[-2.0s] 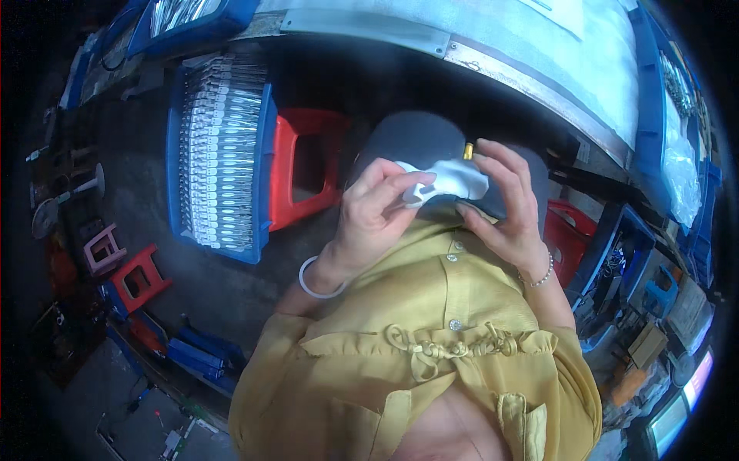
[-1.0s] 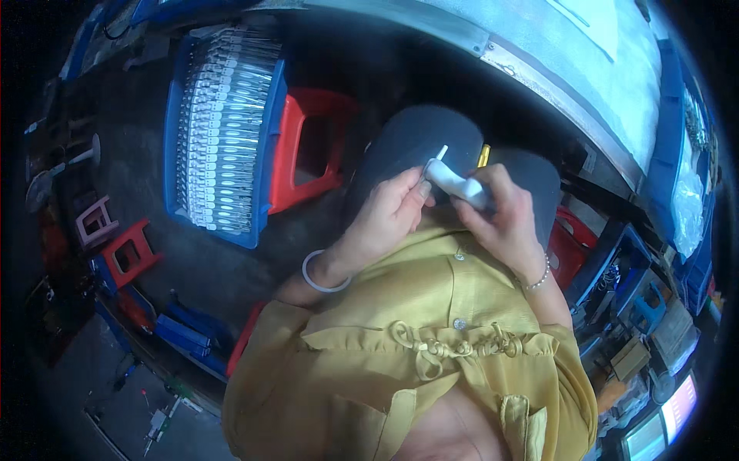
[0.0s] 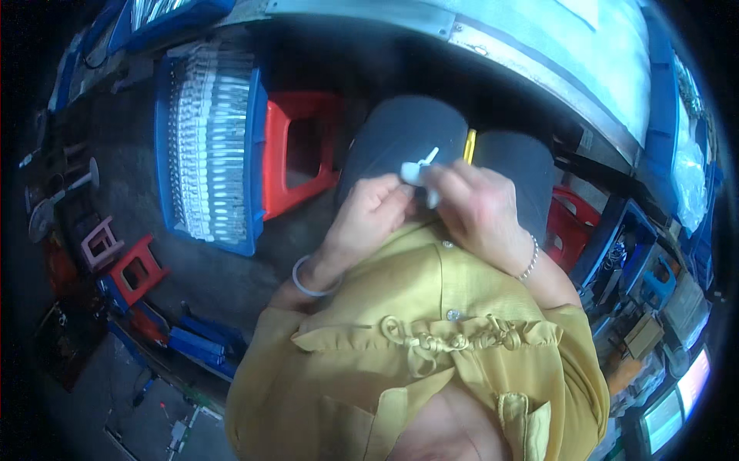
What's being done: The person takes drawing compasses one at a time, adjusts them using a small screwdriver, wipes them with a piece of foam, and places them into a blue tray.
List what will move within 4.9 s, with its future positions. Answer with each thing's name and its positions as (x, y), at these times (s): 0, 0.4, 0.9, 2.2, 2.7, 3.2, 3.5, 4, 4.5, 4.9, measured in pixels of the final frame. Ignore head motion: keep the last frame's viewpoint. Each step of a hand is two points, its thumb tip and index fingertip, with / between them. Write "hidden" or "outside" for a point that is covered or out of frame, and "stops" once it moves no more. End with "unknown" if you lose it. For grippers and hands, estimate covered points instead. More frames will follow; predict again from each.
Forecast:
white foam piece: (423, 180) (428, 182) (420, 178) (428, 200) (461, 158) (432, 194) (433, 180) (437, 183) (437, 172) (439, 168)
metal drawing compass with white head: (416, 175) (406, 171) (406, 182) (412, 175) (400, 175) (409, 176) stops
left hand: (408, 187)/(416, 205) (398, 191)/(398, 162) (397, 196)/(398, 173) (402, 196)/(406, 171) (395, 193)/(393, 166) (402, 200)/(402, 176) (399, 197)/(401, 170) stops
right hand: (447, 196)/(431, 176) (438, 191)/(440, 170) (431, 189)/(416, 163) (419, 194)/(425, 182) (459, 154)/(460, 130) (419, 191)/(423, 173) (417, 186)/(425, 175) stops

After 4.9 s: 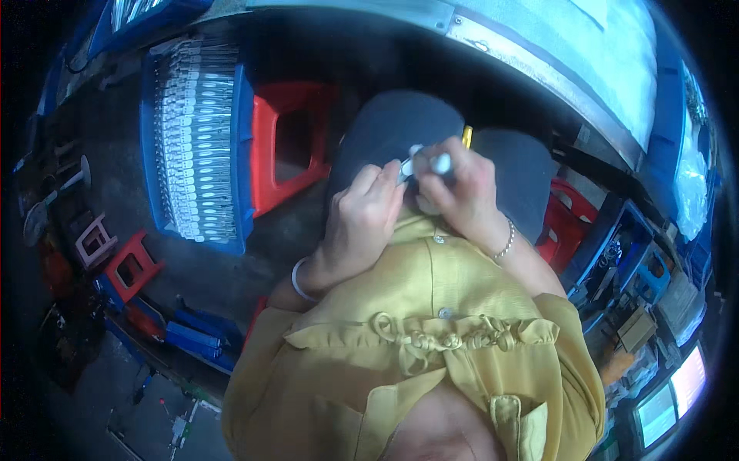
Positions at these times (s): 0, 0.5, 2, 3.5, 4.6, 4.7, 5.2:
white foam piece: (435, 165) (429, 185) (434, 173) (443, 197) (439, 191) (436, 207) (439, 200)
metal drawing compass with white head: (404, 172) (407, 165) (404, 177) (408, 198) (412, 204) (413, 202) (416, 197)
left hand: (395, 192)/(397, 164) (400, 190)/(404, 164) (400, 193)/(400, 170) (401, 212)/(404, 190) (409, 214)/(413, 190) stops
right hand: (414, 183)/(425, 171) (413, 189)/(422, 176) (419, 185)/(425, 172) (433, 185)/(433, 173) (428, 197)/(432, 184) (425, 194)/(431, 182) (428, 180)/(434, 175)

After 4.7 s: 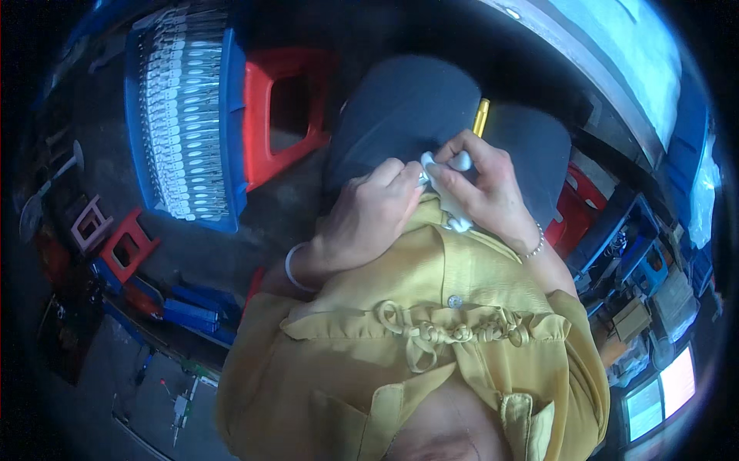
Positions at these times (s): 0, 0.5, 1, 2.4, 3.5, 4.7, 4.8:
white foam piece: (447, 187) (451, 179) (453, 171) (498, 147) (487, 147) (439, 181) (444, 165)
metal drawing compass with white head: (421, 180) (425, 173) (426, 167) (423, 162) (421, 162) (420, 179) (417, 171)
left hand: (415, 193)/(420, 170) (417, 192)/(422, 167) (418, 185)/(422, 161) (420, 180)/(421, 153) (419, 175)/(419, 155) (409, 175)/(423, 184) (409, 176)/(424, 185)
right hand: (435, 172)/(441, 159) (438, 156)/(444, 151) (445, 144)/(451, 136) (492, 124)/(497, 117) (477, 137)/(485, 124) (476, 146)/(483, 129) (470, 142)/(475, 126)

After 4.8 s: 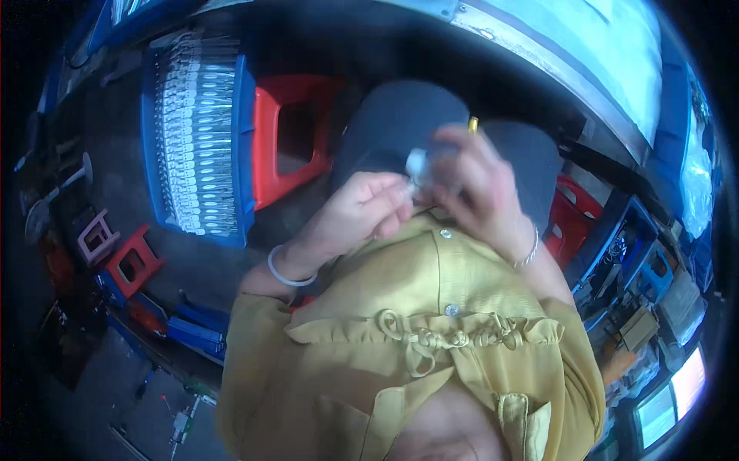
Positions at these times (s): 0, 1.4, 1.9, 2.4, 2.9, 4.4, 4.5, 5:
white foam piece: (421, 168) (647, 62) (659, 69) stops
metal drawing compass with white head: (412, 188) (370, 151) (302, 130) (210, 89) (202, 92) hidden hidden hidden
small yellow-handled screwdriver: (472, 126) (472, 126) hidden hidden hidden (464, 117) (456, 116) (451, 124)
left hand: (405, 193)/(419, 202) (368, 145)/(397, 137) (289, 133)/(308, 108) (242, 154)/(255, 126) (303, 150)/(311, 130) unknown
right hand: (458, 157)/(461, 142) (619, 52)/(631, 24) (303, 139)/(303, 121) (215, 89)/(209, 82) (209, 93)/(207, 88) (446, 129)/(442, 128) (442, 129)/(436, 129) (437, 141)/(429, 131)

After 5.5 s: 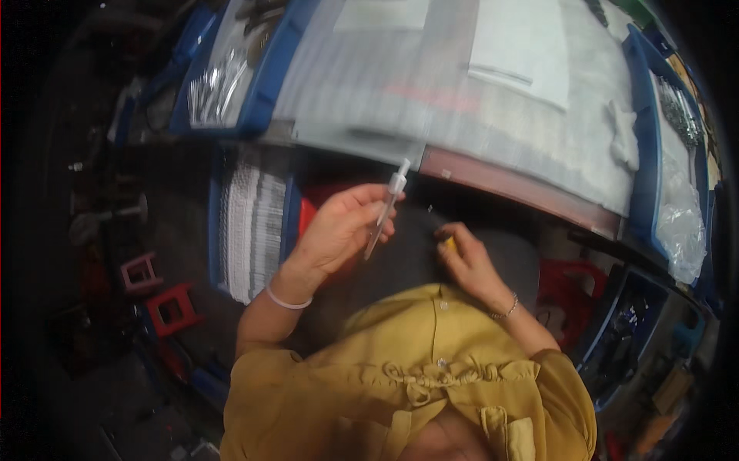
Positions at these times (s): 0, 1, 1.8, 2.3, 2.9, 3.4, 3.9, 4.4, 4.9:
small yellow-handled screwdriver: (447, 240) (442, 261) (429, 256) (437, 250) (439, 255) (431, 250) (437, 246) (431, 249) (439, 247)
metal drawing compass with white head: (386, 209) (409, 246) (415, 247) (413, 241) stops
left hand: (379, 205)/(395, 194) (413, 250)/(414, 256) (418, 254)/(410, 255) (416, 248)/(411, 250) (414, 248)/(414, 253) (412, 249)/(406, 252) (409, 244)/(405, 248) (412, 244)/(413, 254) (413, 246)/(407, 249)
right hand: (442, 248)/(441, 232) (449, 270)/(443, 255) (445, 275)/(431, 253) (443, 261)/(438, 251) (450, 272)/(443, 251) (444, 263)/(435, 248) (435, 254)/(430, 245) (447, 275)/(437, 251) (445, 255)/(438, 243)

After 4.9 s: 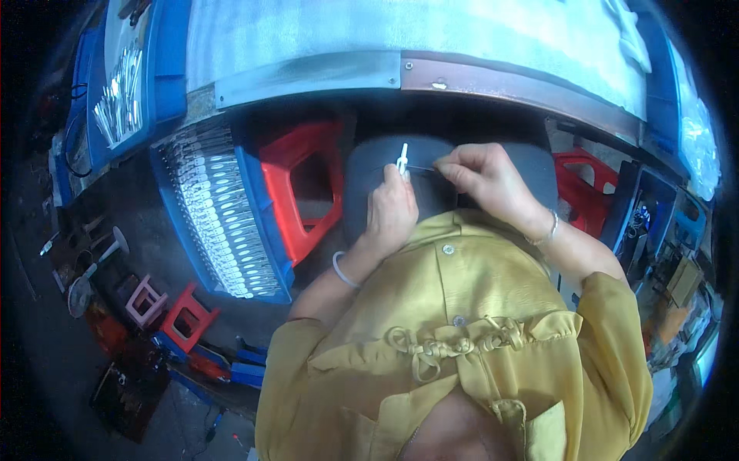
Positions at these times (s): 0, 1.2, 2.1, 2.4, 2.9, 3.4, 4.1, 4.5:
small yellow-handled screwdriver: (439, 169) (439, 176) (426, 165) (439, 170) (461, 158) stops
metal drawing compass with white head: (402, 169) (401, 171) (402, 167) (404, 167) (412, 178) (424, 185) (418, 199) (415, 200)
left hand: (406, 174)/(400, 179) (407, 173)/(411, 184) (404, 174)/(399, 176) (405, 172)/(405, 173) (422, 183)/(428, 168) (418, 191)/(420, 187) (412, 206)/(414, 194) (409, 206)/(412, 197)
right hand: (449, 178)/(437, 165) (463, 199)/(445, 175) (437, 181)/(430, 166) (446, 178)/(438, 168) (417, 205)/(416, 204) (418, 216)/(433, 225) (411, 226)/(423, 237) (409, 227)/(419, 236)

